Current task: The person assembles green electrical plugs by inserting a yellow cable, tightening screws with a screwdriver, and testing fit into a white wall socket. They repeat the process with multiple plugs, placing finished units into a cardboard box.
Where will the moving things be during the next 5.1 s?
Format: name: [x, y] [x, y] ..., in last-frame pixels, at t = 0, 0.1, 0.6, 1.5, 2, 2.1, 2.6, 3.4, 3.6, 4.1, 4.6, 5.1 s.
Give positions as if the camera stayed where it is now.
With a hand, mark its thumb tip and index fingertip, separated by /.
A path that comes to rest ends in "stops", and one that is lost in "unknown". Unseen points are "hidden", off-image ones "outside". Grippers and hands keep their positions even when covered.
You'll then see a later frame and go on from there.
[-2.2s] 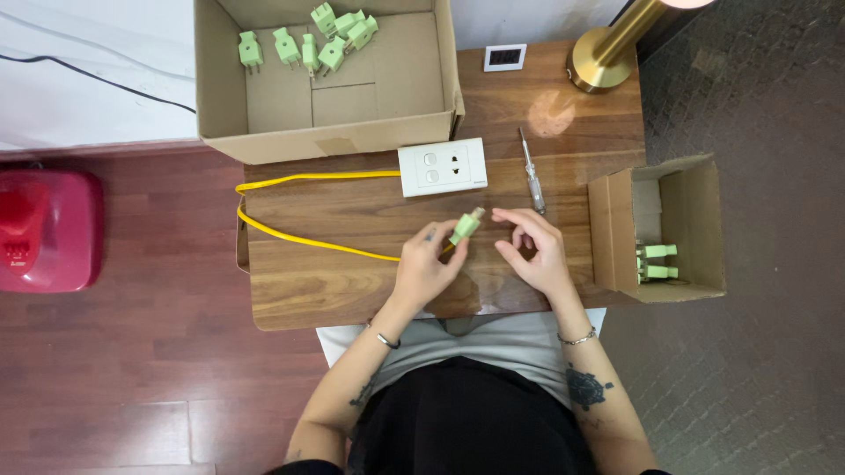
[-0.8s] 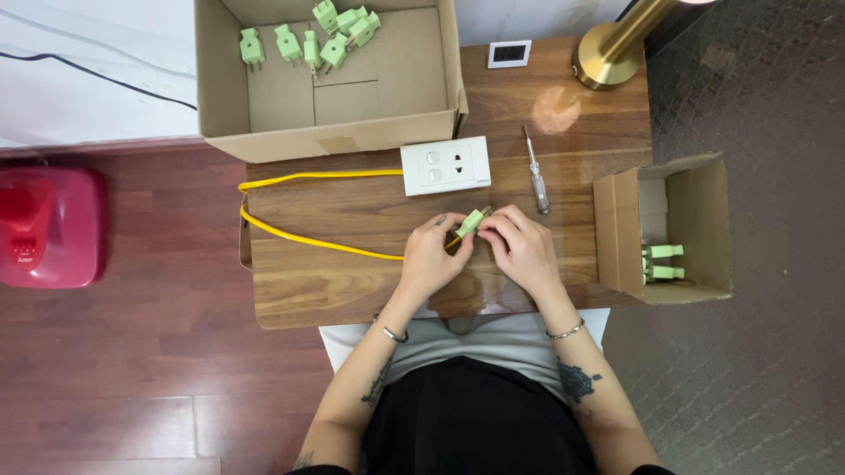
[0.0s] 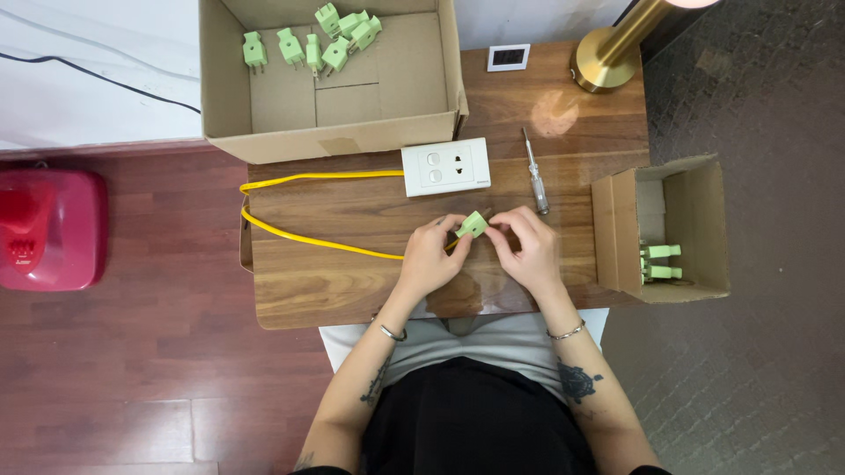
clear-handled screwdriver: [535, 177] [535, 177] [535, 178] [507, 246] [504, 244] stops
right hand: [487, 226]/[490, 224] [500, 217]/[499, 216] [531, 194]/[549, 193] [518, 255]/[517, 250] [516, 251]/[513, 248] [511, 249]/[510, 246] [514, 249]/[512, 240] [503, 255]/[506, 245] [502, 253]/[503, 241] [510, 253]/[512, 237] [503, 252]/[504, 237] [507, 246]/[508, 234]

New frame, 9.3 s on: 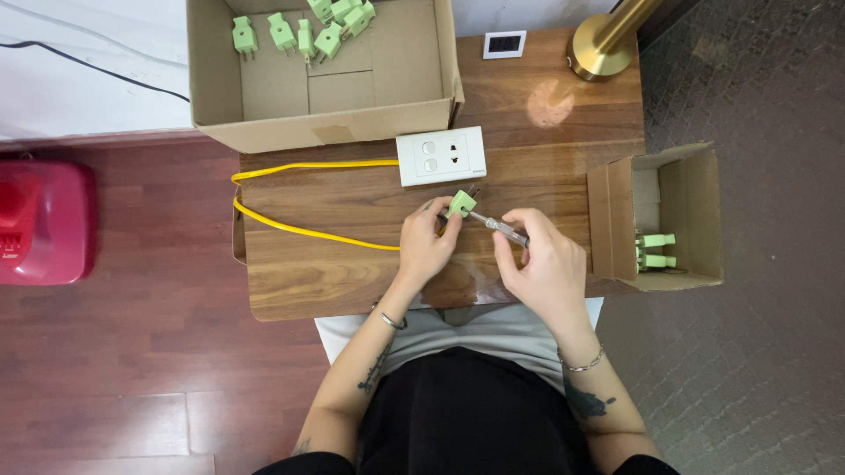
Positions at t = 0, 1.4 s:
clear-handled screwdriver: [499, 227] [530, 218]
right hand: [494, 236]/[506, 221] [535, 229]/[542, 225]

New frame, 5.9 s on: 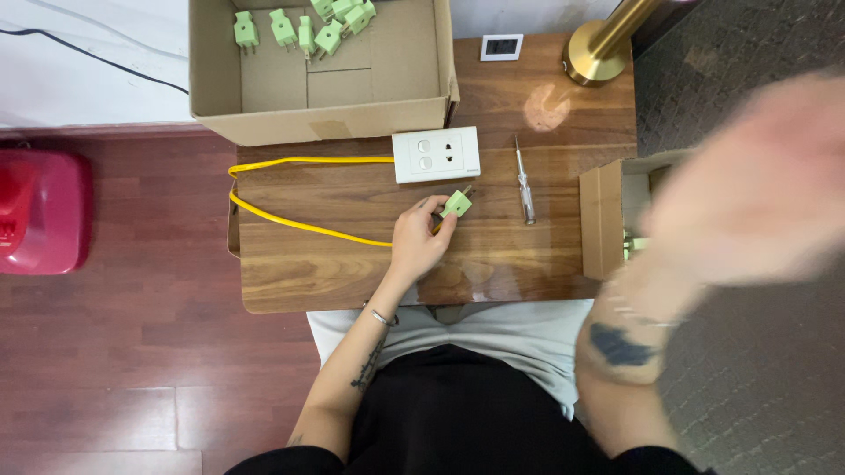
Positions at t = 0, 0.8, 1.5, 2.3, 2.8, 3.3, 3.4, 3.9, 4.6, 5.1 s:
green plug with yellow cable: [457, 205] [452, 217] [458, 142] stops
left hand: [451, 217]/[452, 206] [458, 225]/[449, 217] [422, 195]/[425, 174] [435, 172]/[418, 147] [436, 171]/[422, 144] [435, 171]/[426, 143] [436, 170]/[427, 144] [439, 172]/[427, 145] [438, 170]/[424, 149] [426, 159]/[411, 136]
right hand: [667, 155]/[675, 156] [463, 216]/[449, 207] [452, 148]/[452, 134] stops

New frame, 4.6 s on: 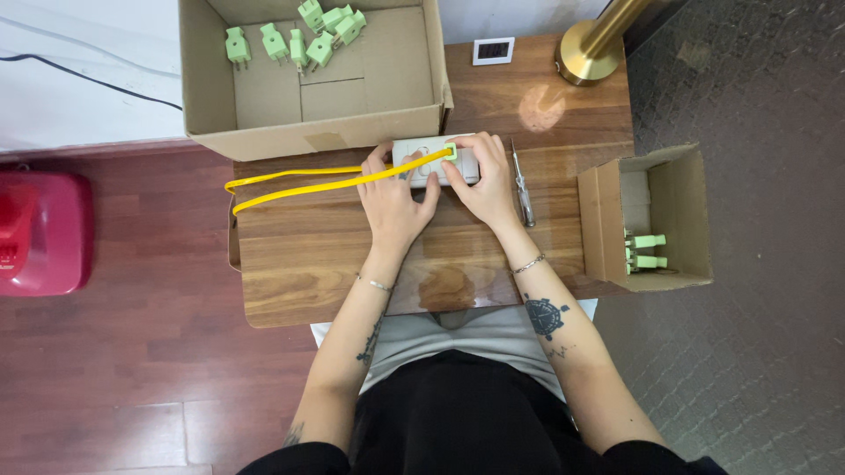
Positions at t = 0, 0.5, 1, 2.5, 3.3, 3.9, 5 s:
left hand: [433, 177]/[418, 157] [421, 167]/[405, 144] [421, 167]/[407, 154] [424, 170]/[414, 154] stops

